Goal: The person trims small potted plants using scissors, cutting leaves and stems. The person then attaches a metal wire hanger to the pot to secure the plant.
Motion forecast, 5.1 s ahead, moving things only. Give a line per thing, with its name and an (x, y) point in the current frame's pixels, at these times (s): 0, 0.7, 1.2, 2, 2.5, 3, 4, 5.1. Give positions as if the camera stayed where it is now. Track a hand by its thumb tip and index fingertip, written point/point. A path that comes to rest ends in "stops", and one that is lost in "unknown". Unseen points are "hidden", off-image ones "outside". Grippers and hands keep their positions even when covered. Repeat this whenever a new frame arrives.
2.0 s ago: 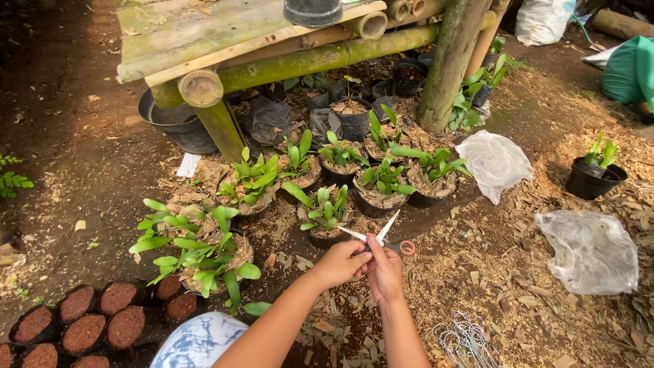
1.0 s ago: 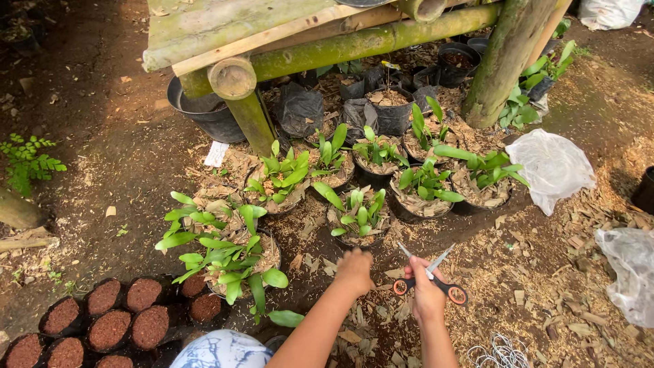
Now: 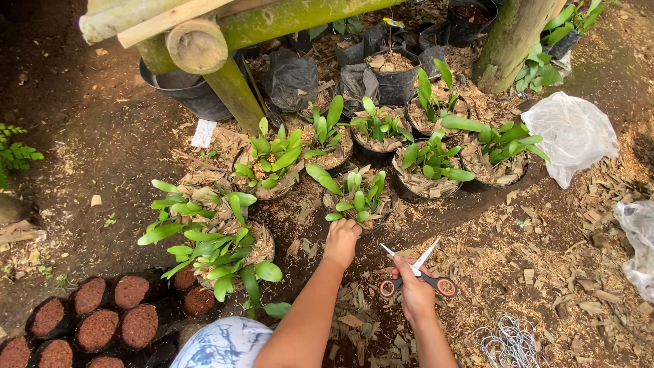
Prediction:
scissors with black and orange handles: (413, 270) (404, 264) (397, 256) (396, 253) (392, 247) (407, 239) (394, 244) (394, 238)
left hand: (358, 229)/(364, 227) (374, 225)/(374, 221) (374, 217)/(369, 218) (372, 217)/(368, 217) (371, 223)/(370, 212) (371, 220)/(369, 213) (369, 220)/(366, 212) (366, 215)/(366, 210)
right hand: (398, 259)/(399, 258) (393, 250)/(392, 250) (384, 245)/(385, 246) (384, 240)/(385, 240) (380, 233)/(388, 234) (392, 229)/(396, 238) (382, 230)/(379, 230) (377, 223)/(366, 226)

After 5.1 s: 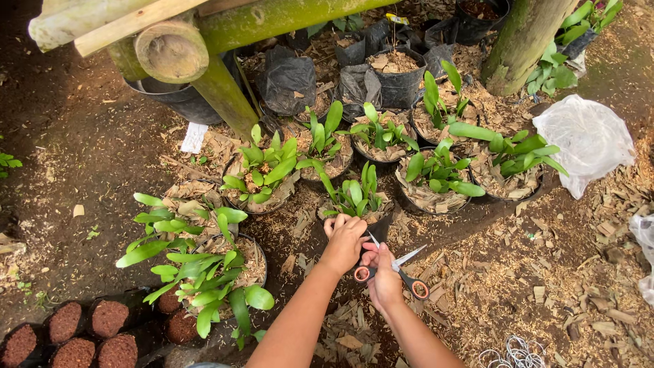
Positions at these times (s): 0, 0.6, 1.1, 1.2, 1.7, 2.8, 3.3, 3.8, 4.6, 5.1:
scissors with black and orange handles: (392, 266) (395, 263) (392, 265) (397, 271) (396, 261) (398, 255) (394, 262) (401, 252) (389, 249) (374, 271)
right hand: (375, 249)/(363, 251) (377, 248)/(379, 245) (375, 245)/(371, 248) (376, 251)/(382, 244) (380, 243)/(366, 247) (378, 236)/(364, 242) (379, 247)/(389, 240) (378, 236)/(367, 245) (365, 236)/(362, 241) (362, 253)/(369, 244)

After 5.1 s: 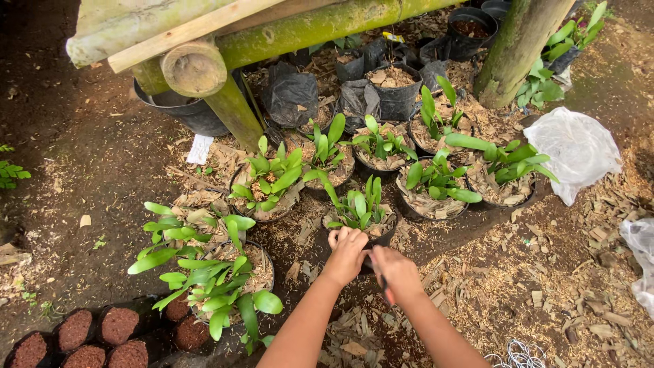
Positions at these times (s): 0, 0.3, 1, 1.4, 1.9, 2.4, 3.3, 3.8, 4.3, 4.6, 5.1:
scissors with black and orange handles: (380, 275) (370, 283) (369, 314) (400, 303) (378, 305) (410, 295) (420, 291) (391, 287) stops
small green plant in a black pot: (360, 225) (360, 228) (366, 241) (378, 247) (364, 242) (350, 242) (346, 240) (341, 235) (340, 236) (338, 236) (336, 233)
left hand: (367, 249)/(369, 241) (364, 252)/(367, 247) (361, 271)/(366, 268) (364, 275)/(373, 275) (349, 264)/(358, 265) (312, 256)/(326, 244) (318, 249)/(314, 253) (307, 223)/(304, 235) (307, 224)/(305, 235) (302, 223)/(306, 235) (342, 274)/(349, 260)
right hand: (369, 257)/(375, 249) (361, 264)/(366, 255) (366, 280)/(373, 280) (388, 278)/(372, 277) (368, 295)/(373, 294) (396, 281)/(391, 288) (407, 271)/(395, 274) (380, 267)/(365, 267) stops

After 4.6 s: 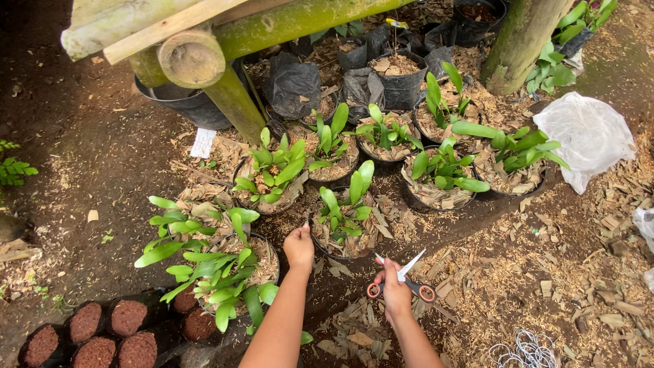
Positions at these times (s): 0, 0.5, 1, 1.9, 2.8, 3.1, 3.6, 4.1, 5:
scissors with black and orange handles: (400, 276) (398, 275) (400, 275) (405, 273) (404, 262) (404, 262) (403, 263) (403, 256) (407, 246)
small green plant in a black pot: (343, 226) (341, 223) (344, 223) (362, 215) (363, 215) (363, 214) (362, 214) (363, 211) (358, 209)
left hand: (306, 214)/(311, 226) (347, 264)/(354, 250) (361, 260)/(369, 244) (374, 245)/(378, 239) (378, 236)/(376, 229) (377, 237)/(374, 228) (378, 236)/(375, 227) (377, 234)/(374, 227) (374, 229)/(370, 227)
right hand: (387, 255)/(373, 255) (386, 252)/(373, 252) (386, 252)/(375, 254) (392, 253)/(383, 253) (388, 245)/(383, 245) (386, 248)/(384, 244) (386, 248)/(384, 244) (385, 244)/(401, 244) (386, 230)/(376, 246)

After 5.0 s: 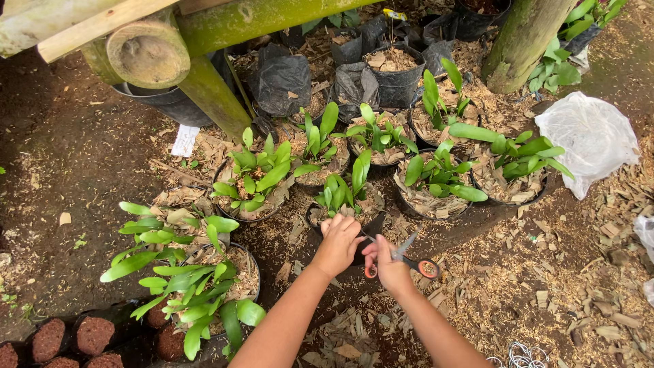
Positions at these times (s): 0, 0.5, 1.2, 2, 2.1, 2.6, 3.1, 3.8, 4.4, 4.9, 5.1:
scissors with black and orange handles: (396, 257) (392, 264) (391, 271) (395, 259) (389, 259) (391, 276) (390, 306) (409, 301) (401, 301) (382, 279) (381, 278)
small green plant in a black pot: (345, 217) (348, 213) (347, 215) (351, 216) (349, 218) (351, 224) (347, 235) (340, 235) (327, 225) stops
left hand: (361, 238)/(358, 236) (362, 236)/(359, 233) (362, 239)/(359, 236) (361, 246)/(362, 241) (362, 247)/(359, 243) (361, 256)/(360, 251) (328, 267)/(345, 266) (317, 250)/(324, 267) (295, 227)/(293, 235) (291, 214)/(286, 224) (290, 217)/(287, 228)
right hand: (375, 240)/(364, 256) (368, 243)/(376, 251) (371, 252)/(386, 250) (378, 234)/(361, 248) (369, 245)/(363, 263) (366, 261)/(361, 264) (374, 288)/(366, 298) (399, 282)/(385, 289) (387, 279)/(374, 286) (373, 255)/(359, 259) (372, 254)/(356, 257)

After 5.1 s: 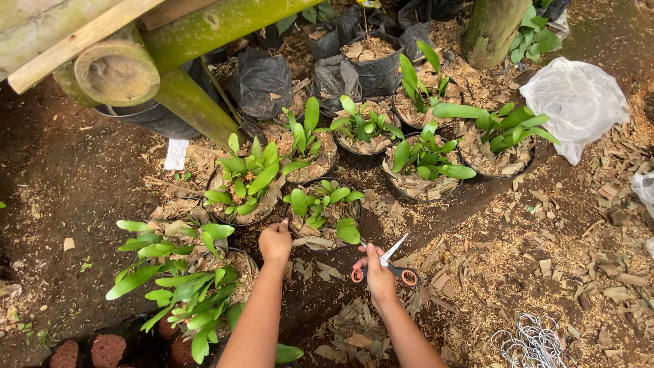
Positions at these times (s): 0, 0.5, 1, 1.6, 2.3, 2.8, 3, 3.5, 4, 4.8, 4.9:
scissors with black and orange handles: (382, 262) (384, 257) (386, 252) (396, 248) (433, 263) (417, 259) (408, 256) (399, 258) (393, 260) (394, 248) (394, 249)
small green plant in a black pot: (324, 214) (324, 214) (323, 212) (332, 211) (365, 217) (361, 208) (357, 204) (358, 205) (354, 204) stops
left hand: (287, 213)/(285, 224) (286, 211)/(286, 227) (360, 261)/(367, 245) (366, 245)/(366, 224) (408, 245)/(403, 229) (374, 235)/(382, 224) (370, 233)/(374, 221) (370, 231)/(371, 221) (367, 229)/(367, 218) (363, 226)/(361, 215) (363, 225)/(361, 215)
right hand: (370, 239)/(356, 244) (371, 233)/(357, 239) (371, 230)/(360, 235) (380, 225)/(368, 232) (420, 236)/(408, 237) (402, 234)/(387, 239) (392, 237)/(382, 241) (383, 240)/(375, 243) (377, 241)/(386, 244) (378, 235)/(379, 245) (377, 234)/(378, 245)

